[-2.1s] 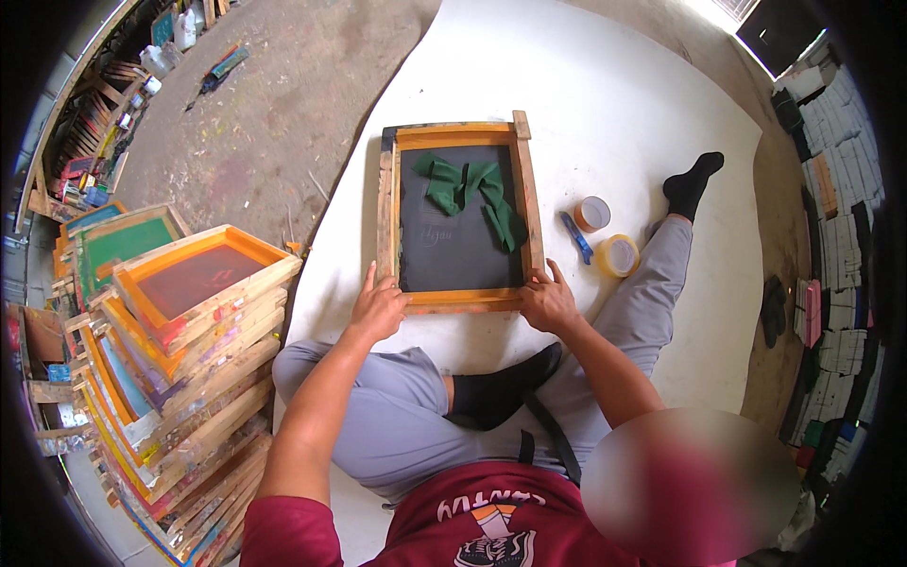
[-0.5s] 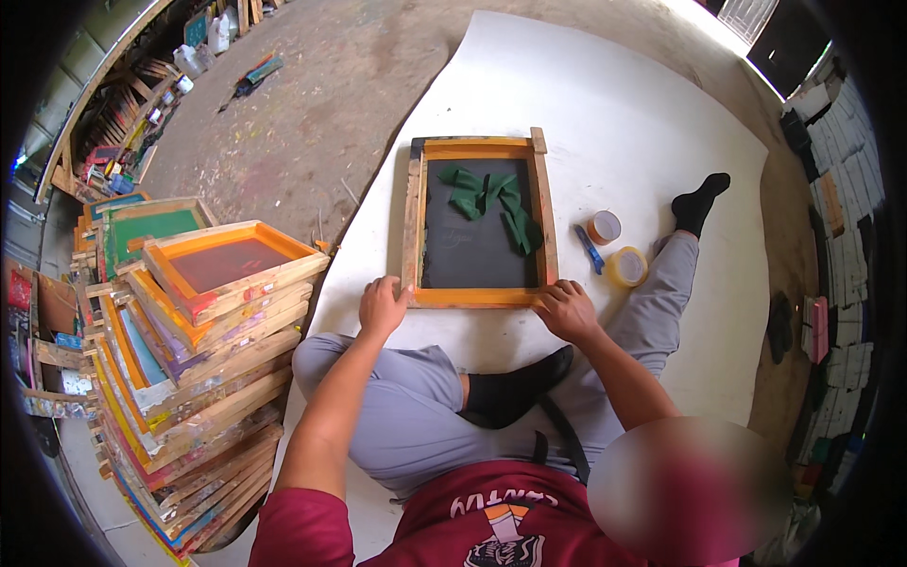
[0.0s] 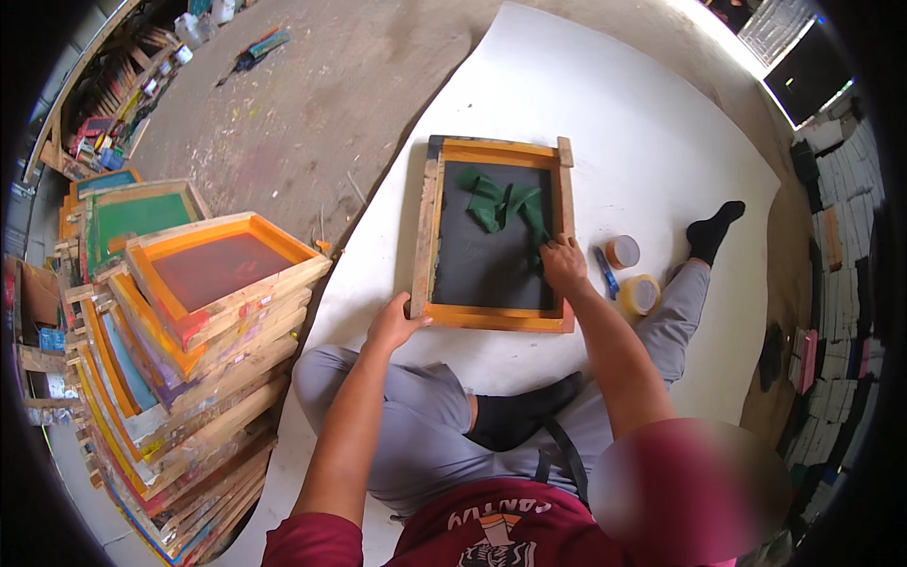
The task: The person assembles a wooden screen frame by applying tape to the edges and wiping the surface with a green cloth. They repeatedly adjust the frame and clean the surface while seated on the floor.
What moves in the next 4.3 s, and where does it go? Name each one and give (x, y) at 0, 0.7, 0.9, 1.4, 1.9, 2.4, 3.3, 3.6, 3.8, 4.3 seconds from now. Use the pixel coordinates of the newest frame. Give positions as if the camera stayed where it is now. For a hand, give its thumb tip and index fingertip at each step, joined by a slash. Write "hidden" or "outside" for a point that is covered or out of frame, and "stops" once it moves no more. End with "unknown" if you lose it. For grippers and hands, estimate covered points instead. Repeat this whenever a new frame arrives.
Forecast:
green cloth: (509, 207) (485, 235) (488, 239) (496, 234) (497, 230) (500, 236) (496, 233) (484, 233) (481, 232) (492, 229)
right hand: (549, 262)/(546, 254) (437, 317)/(437, 311) (452, 320)/(454, 313) (564, 324)/(559, 322) (462, 321)/(465, 314) (513, 321)/(514, 315) (495, 322)/(495, 317) (434, 318)/(436, 316) (456, 321)/(460, 318) (472, 318)/(472, 318)

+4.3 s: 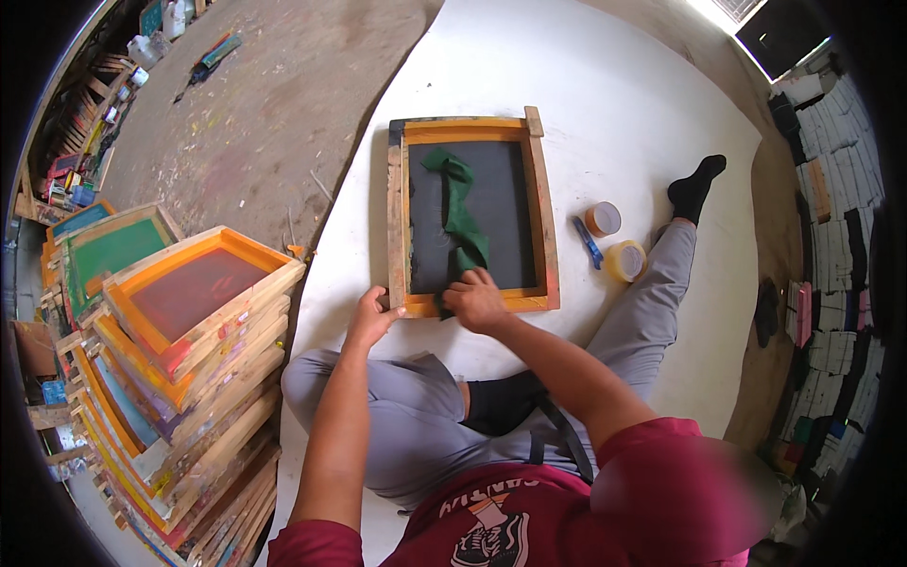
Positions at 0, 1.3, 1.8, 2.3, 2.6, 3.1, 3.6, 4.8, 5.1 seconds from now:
wooden screen frame with black mesh: (472, 215) (472, 215) (472, 215) (472, 215) (472, 215) (467, 215) (446, 221) (449, 209) (458, 212)
green cloth: (459, 215) (472, 223) (479, 226) (468, 210) (464, 185) (471, 216) stops
left hand: (404, 309)/(391, 295) (402, 308)/(388, 293) (402, 308)/(387, 293) (403, 308)/(385, 292) (405, 305)/(385, 289) (411, 291)/(389, 278) (408, 312)/(403, 287) (424, 287)/(417, 264) (443, 297)/(434, 278)
right hand: (454, 304)/(454, 303) (429, 305)/(431, 304) (535, 300)/(529, 299) (498, 265)/(492, 248) (482, 226)/(476, 205) (543, 261)/(553, 246) (533, 227)/(546, 203) (540, 255)/(553, 237) (524, 248)/(535, 210)

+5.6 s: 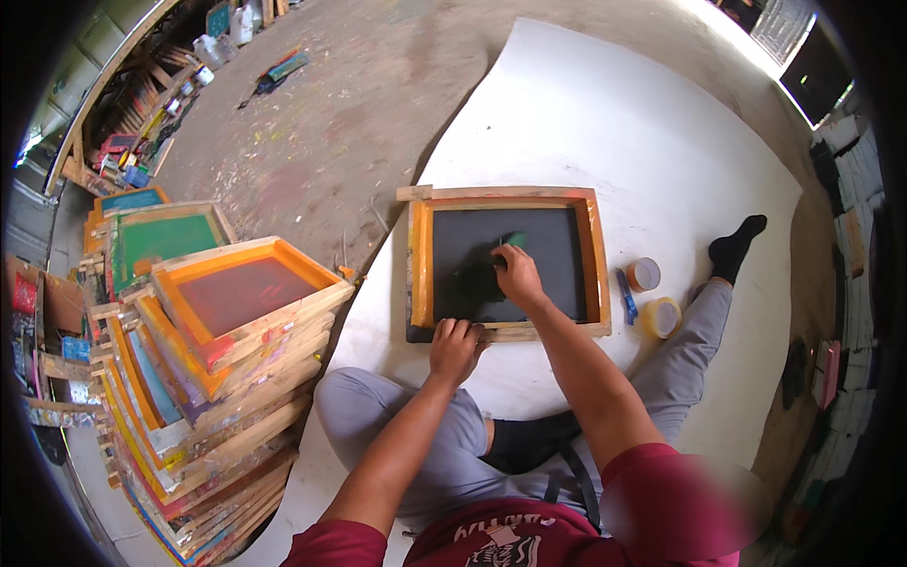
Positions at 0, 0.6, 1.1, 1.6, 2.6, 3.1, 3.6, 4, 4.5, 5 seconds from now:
orange-brown tape roll: (643, 275) (644, 271) (646, 267) (602, 285) (579, 354) (592, 355) (634, 353) (652, 347) (658, 344) (645, 333)
strip of orange tape: hidden hidden hidden hidden (531, 314) (522, 326) (508, 326) (519, 323) (526, 321) (528, 328)
left hand: (486, 344)/(480, 329) (490, 343)/(480, 324) (499, 341)/(490, 323) (543, 282)/(538, 248) (529, 302)/(528, 305) (492, 311)/(487, 313) (410, 304)/(409, 311) (410, 300)/(408, 305) (408, 300)/(406, 306) (426, 324)/(422, 330)
right hand: (496, 268)/(498, 249) (623, 280)/(633, 274) (634, 282)/(633, 278) (618, 307)/(608, 300) (559, 357)/(571, 318) (574, 355)/(576, 321) (614, 355)/(620, 323) (628, 352)/(635, 324) (634, 351)/(642, 321) (624, 338)/(633, 315)

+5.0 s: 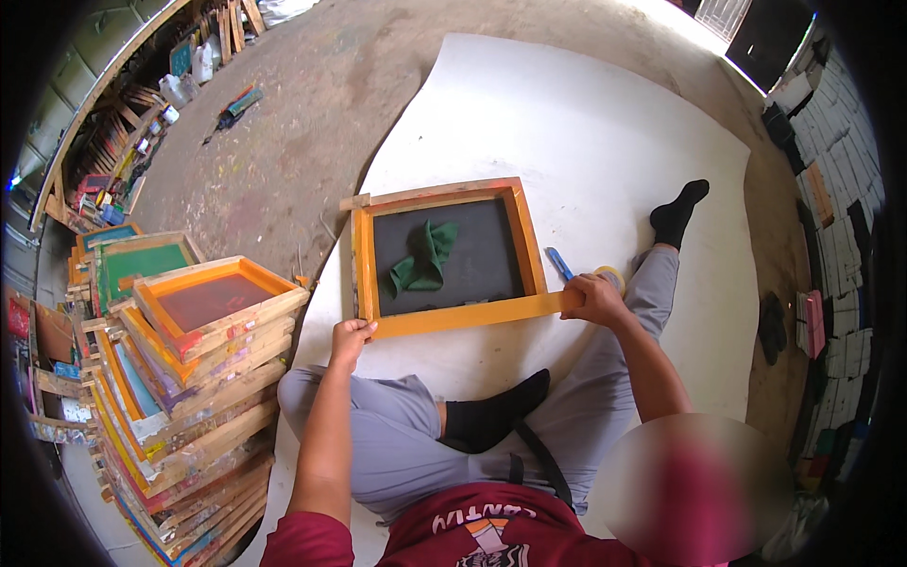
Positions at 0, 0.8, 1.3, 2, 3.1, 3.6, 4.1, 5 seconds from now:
blue utility knife: (560, 265) (560, 265) (560, 265) (560, 265) (566, 273) (550, 307) (549, 306) (565, 279)
right hand: (565, 313)/(569, 289) (563, 314)/(566, 291) (560, 312)/(559, 301) (529, 336)/(540, 296) (569, 280)/(571, 260) (554, 318)/(549, 298) (552, 315)/(549, 296) (561, 291)/(572, 277)

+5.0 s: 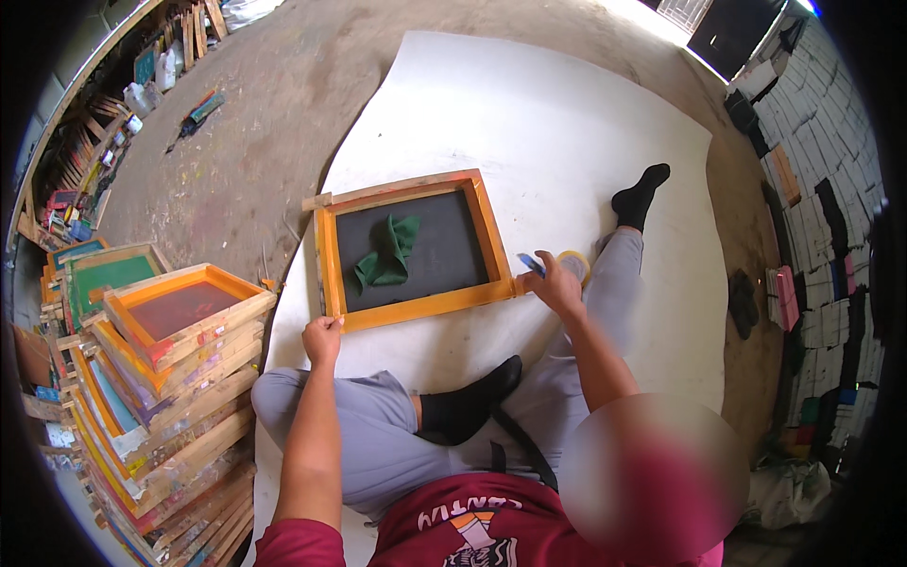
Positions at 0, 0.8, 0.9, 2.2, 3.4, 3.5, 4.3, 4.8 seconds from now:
orange-brown tape roll: (534, 282) (553, 225) stops
blue utility knife: (533, 265) (540, 232) (536, 235) (530, 244) stops
strip of orange tape: (428, 305) (424, 311) (423, 312) (425, 313) (430, 328) (431, 323) (424, 322) (421, 324)
left hand: (342, 318)/(335, 321) (330, 326)/(327, 326) (330, 329)/(327, 329) (327, 320)/(322, 319) (342, 327)/(340, 330) (342, 326)/(340, 327) (338, 333)/(328, 323) (333, 335)/(329, 332)
right hand: (530, 278)/(540, 263) (533, 240)/(547, 236) (530, 243)/(542, 236) (522, 303)/(524, 292) (524, 311)/(527, 313) (528, 307)/(531, 310) (519, 304)/(516, 299) (519, 308)/(511, 306)

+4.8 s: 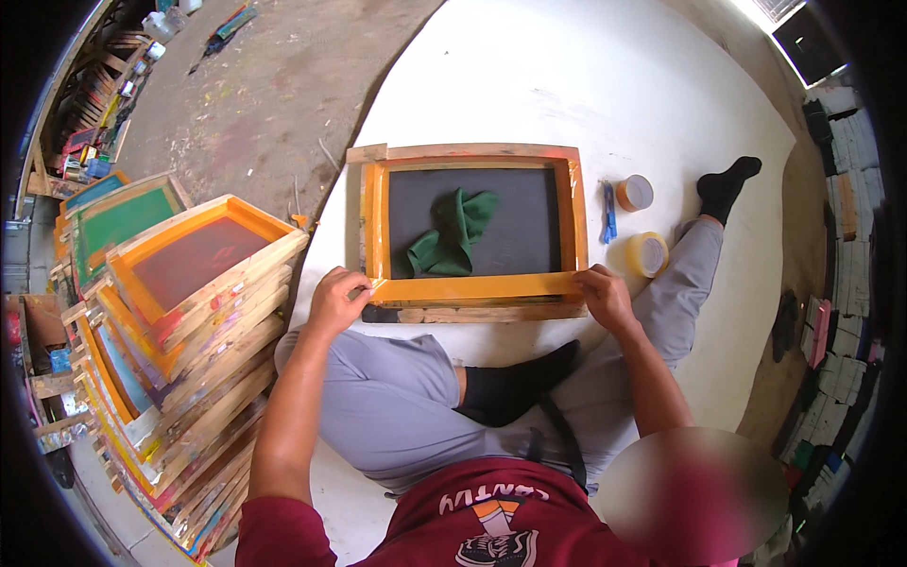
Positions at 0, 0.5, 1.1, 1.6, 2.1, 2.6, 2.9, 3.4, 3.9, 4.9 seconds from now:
left hand: (371, 290)/(367, 287) (376, 297)/(377, 297) (377, 296)/(378, 295) (375, 300)/(373, 300) (378, 300)/(375, 301) (380, 300)/(376, 301) (382, 300)/(377, 301) (381, 300)/(378, 302) stops
right hand: (585, 283)/(577, 279) (578, 292)/(567, 287) (580, 290)/(567, 288) (571, 300)/(562, 297) (568, 302)/(563, 298) (567, 303)/(565, 297) (567, 303)/(566, 298) (571, 301)/(566, 298) (567, 302)/(565, 300) (561, 304)/(567, 303)

